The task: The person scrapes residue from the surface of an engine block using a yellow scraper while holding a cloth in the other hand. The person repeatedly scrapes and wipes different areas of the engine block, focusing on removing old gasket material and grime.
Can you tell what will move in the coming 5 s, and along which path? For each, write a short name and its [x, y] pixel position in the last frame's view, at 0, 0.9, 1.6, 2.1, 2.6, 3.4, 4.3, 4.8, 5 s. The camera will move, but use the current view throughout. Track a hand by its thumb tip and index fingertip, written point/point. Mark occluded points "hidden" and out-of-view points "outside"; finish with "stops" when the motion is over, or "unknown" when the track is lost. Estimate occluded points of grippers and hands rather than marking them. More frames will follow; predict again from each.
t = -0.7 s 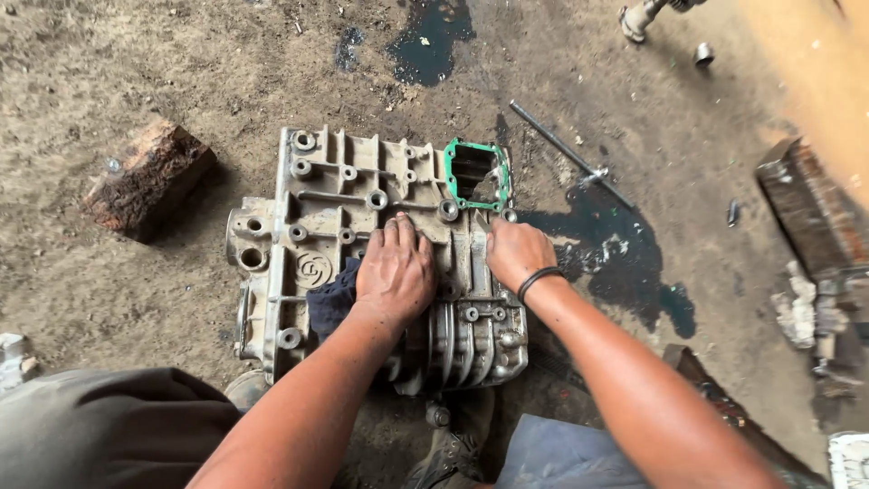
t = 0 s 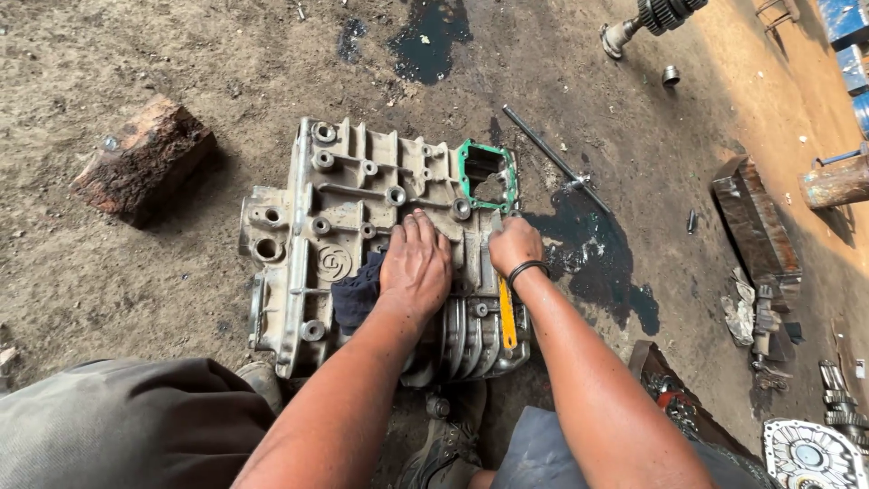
yellow scraper blade: [505, 299] [499, 230] [532, 257] [555, 276] [561, 253] hidden [549, 302] [566, 287] [566, 276]
right hand: [496, 233]/[500, 234] [511, 234]/[503, 218] [504, 232]/[494, 222] [501, 228]/[496, 214] [499, 226]/[495, 217] [514, 238]/[505, 232] [493, 242]/[489, 226] [499, 244]/[493, 234] [499, 235]/[492, 225]

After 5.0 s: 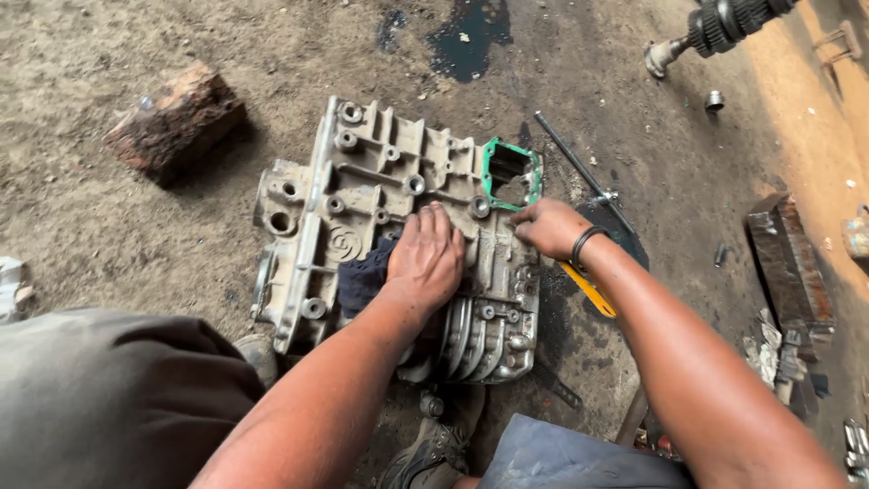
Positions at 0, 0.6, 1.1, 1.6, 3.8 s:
yellow scraper blade: [581, 283] [583, 262] [575, 259] [575, 253] hidden
right hand: [517, 233]/[511, 222] [515, 233]/[510, 230] [513, 227]/[510, 225] [518, 232]/[510, 234] [480, 220]/[473, 225]

